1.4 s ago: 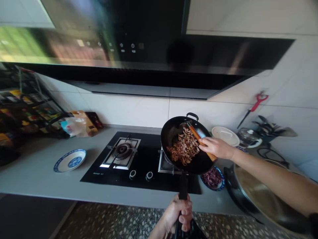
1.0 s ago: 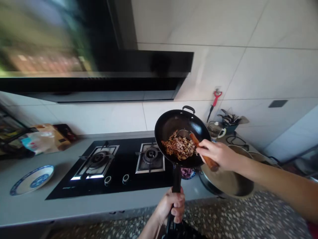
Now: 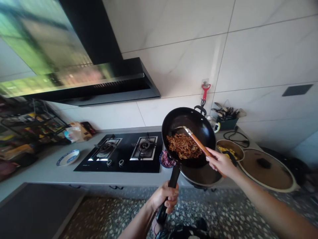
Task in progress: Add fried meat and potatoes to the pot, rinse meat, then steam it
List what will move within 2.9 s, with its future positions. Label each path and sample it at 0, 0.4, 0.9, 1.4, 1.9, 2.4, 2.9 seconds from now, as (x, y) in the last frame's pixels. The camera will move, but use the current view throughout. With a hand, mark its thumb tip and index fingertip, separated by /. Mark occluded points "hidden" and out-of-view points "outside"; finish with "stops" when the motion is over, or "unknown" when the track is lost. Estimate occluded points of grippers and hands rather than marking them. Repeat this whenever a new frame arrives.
black wok: (189, 137) (191, 135) (198, 140) (195, 139) (196, 140) (195, 140) (193, 139)
wooden-handled spatula: (198, 142) (207, 152) (218, 165) (221, 150) (213, 160) (223, 160) (234, 178)
fried meat pieces: (184, 146) (187, 150) (195, 158) (202, 164) (200, 168) (202, 169) (202, 169)
left hand: (178, 193)/(173, 192) (176, 189)/(169, 188) (178, 195)/(173, 191) (175, 196)/(171, 191) (174, 199)/(171, 194) (175, 197)/(172, 194) (178, 196)/(172, 193)
right hand: (207, 159)/(205, 149) (221, 164)/(215, 154) (235, 179)/(228, 166) (230, 169)/(228, 158) (226, 176)/(222, 166) (237, 179)/(232, 168) (248, 195)/(241, 181)

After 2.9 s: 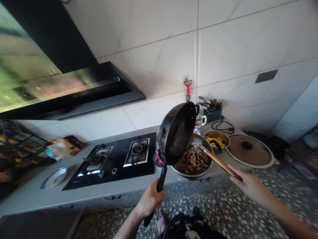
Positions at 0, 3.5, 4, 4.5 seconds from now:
black wok: (177, 133) hidden hidden (174, 143)
wooden-handled spatula: (220, 163) hidden hidden (184, 198)
glass electric kettle: (200, 119) hidden (202, 117) (206, 117)

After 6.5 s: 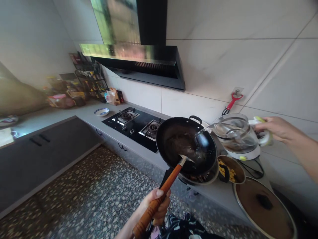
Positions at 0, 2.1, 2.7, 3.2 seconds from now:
black wok: (186, 145) (192, 136) (187, 135) (187, 131)
wooden-handled spatula: (162, 193) (169, 181) (167, 178) (165, 174)
glass electric kettle: hidden hidden (205, 121) (206, 129)
left hand: (161, 190)/(167, 196) (174, 181)/(172, 179) (172, 176)/(169, 175) (170, 174)/(167, 172)

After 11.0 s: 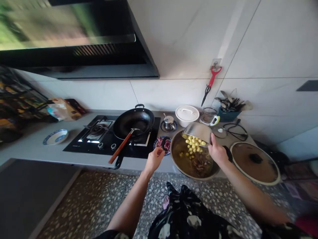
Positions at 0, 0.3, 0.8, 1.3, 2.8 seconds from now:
stainless steel bowl: (198, 133) (199, 134) (204, 134) (209, 129) (217, 131)
peeled yellow potatoes: (195, 143) (189, 154) stops
left hand: (164, 152)/(164, 152) (164, 153)/(164, 153) (165, 152)/(165, 153) (174, 151)/(174, 151) (194, 145)/(192, 146)
right hand: (209, 145)/(212, 135) (211, 144)/(213, 134) (218, 143)/(222, 133) (219, 141)/(218, 142) (224, 145)/(225, 147)

